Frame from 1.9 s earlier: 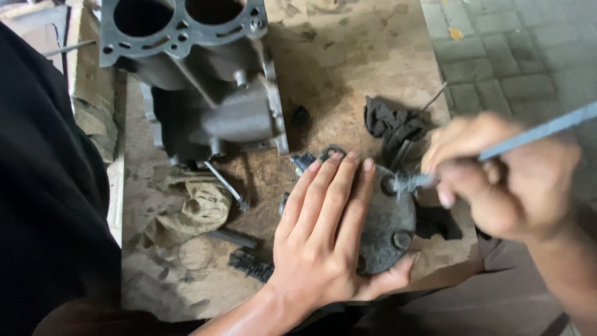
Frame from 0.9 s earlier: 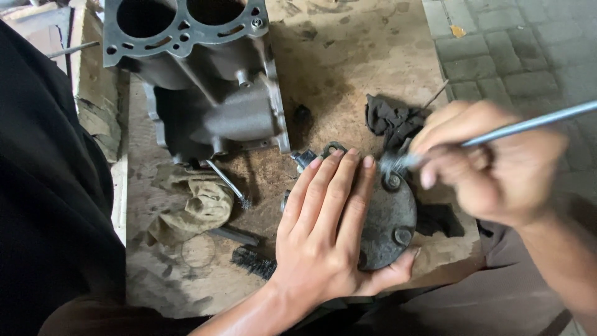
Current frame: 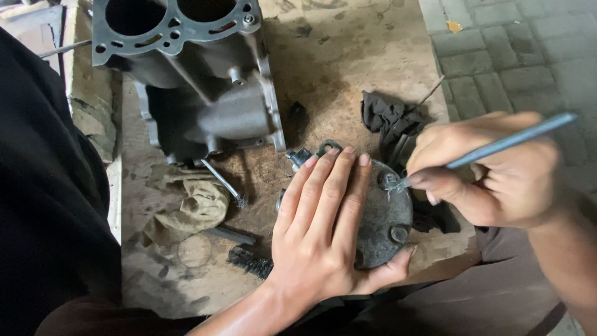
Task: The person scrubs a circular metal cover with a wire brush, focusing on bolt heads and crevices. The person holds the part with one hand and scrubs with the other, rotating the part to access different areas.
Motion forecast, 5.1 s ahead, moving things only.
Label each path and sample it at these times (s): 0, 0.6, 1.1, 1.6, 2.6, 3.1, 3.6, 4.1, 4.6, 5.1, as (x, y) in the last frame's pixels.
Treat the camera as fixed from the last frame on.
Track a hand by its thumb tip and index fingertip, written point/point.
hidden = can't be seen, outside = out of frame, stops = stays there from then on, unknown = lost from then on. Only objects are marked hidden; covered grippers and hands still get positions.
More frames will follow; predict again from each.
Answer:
wire brush with blue-grey metal handle: (481, 153) (487, 159) (482, 180) (481, 176) (480, 173) (476, 175) (466, 174) (470, 159) (494, 143) (495, 104)
right hand: (414, 180)/(408, 173) (418, 177)/(411, 177) (408, 201)/(408, 197) (410, 195)/(419, 193) (413, 183)/(407, 181) (404, 187)/(404, 184) (399, 198)/(407, 203) (415, 175)/(412, 190) (430, 155)/(425, 154) (425, 106)/(423, 124)

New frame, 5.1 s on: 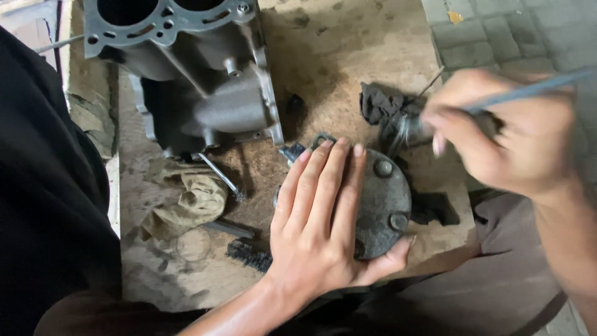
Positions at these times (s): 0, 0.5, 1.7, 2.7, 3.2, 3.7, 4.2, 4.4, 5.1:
wire brush with blue-grey metal handle: (499, 99) (497, 123) (484, 103) (486, 113) (477, 172) (496, 156) (503, 115) (495, 92) (474, 142)
right hand: (428, 101)/(425, 119) (425, 118)/(427, 127) (425, 117)/(413, 137) (414, 119)/(413, 133) (407, 190)/(439, 202) (420, 175)/(415, 175) (443, 136)/(449, 165) (424, 113)/(427, 129) (412, 155)/(413, 173)

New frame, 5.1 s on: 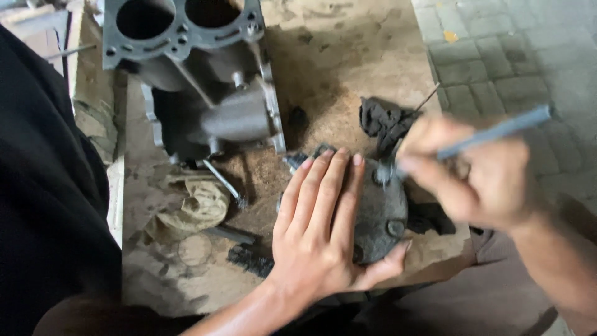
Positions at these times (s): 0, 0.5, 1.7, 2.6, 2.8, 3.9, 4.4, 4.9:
wire brush with blue-grey metal handle: (466, 144) (477, 140) (482, 173) (464, 173) (468, 174) (459, 171) (496, 117) (473, 128)
left hand: (410, 248)/(358, 162) (410, 250)/(360, 159) (413, 247)/(365, 167) (409, 248)/(354, 199) (411, 248)/(352, 203) (413, 251)/(355, 211) (410, 249)/(352, 209) (412, 244)/(354, 201)
right hand: (409, 156)/(410, 174) (416, 145)/(408, 160) (404, 179)/(404, 184) (398, 189)/(394, 187) (406, 186)/(397, 187) (402, 204)/(407, 207) (437, 117)/(433, 126) (414, 127)/(428, 154)

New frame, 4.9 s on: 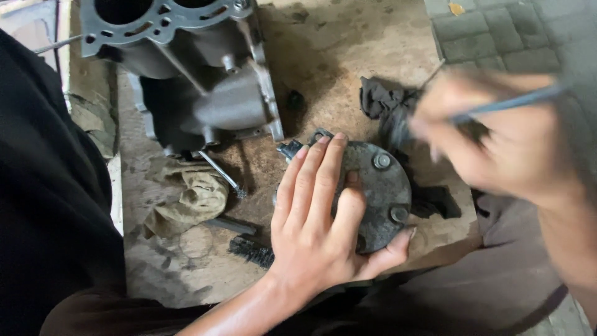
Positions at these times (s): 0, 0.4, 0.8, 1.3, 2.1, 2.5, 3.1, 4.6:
wire brush with blue-grey metal handle: (478, 110) (501, 111) (475, 123) (490, 130) (461, 156) (507, 138) (473, 151) (500, 146)
right hand: (414, 111)/(429, 140) (426, 115)/(430, 139) (418, 147)/(407, 164) (416, 159)/(412, 179) (391, 164)/(394, 163) (430, 160)/(423, 169) (400, 167)/(400, 183) (414, 172)/(409, 177)

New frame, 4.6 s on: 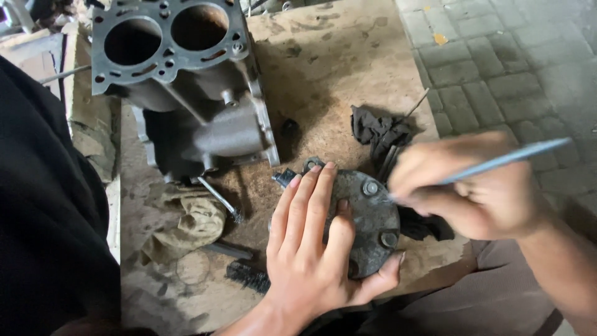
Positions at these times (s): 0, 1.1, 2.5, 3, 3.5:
wire brush with blue-grey metal handle: (476, 169) (453, 174) (454, 165) (443, 154) (462, 200)
right hand: (400, 193)/(396, 198) (395, 190)/(395, 197) (390, 178)/(392, 179) (385, 160)/(388, 167) (390, 219)/(384, 220)

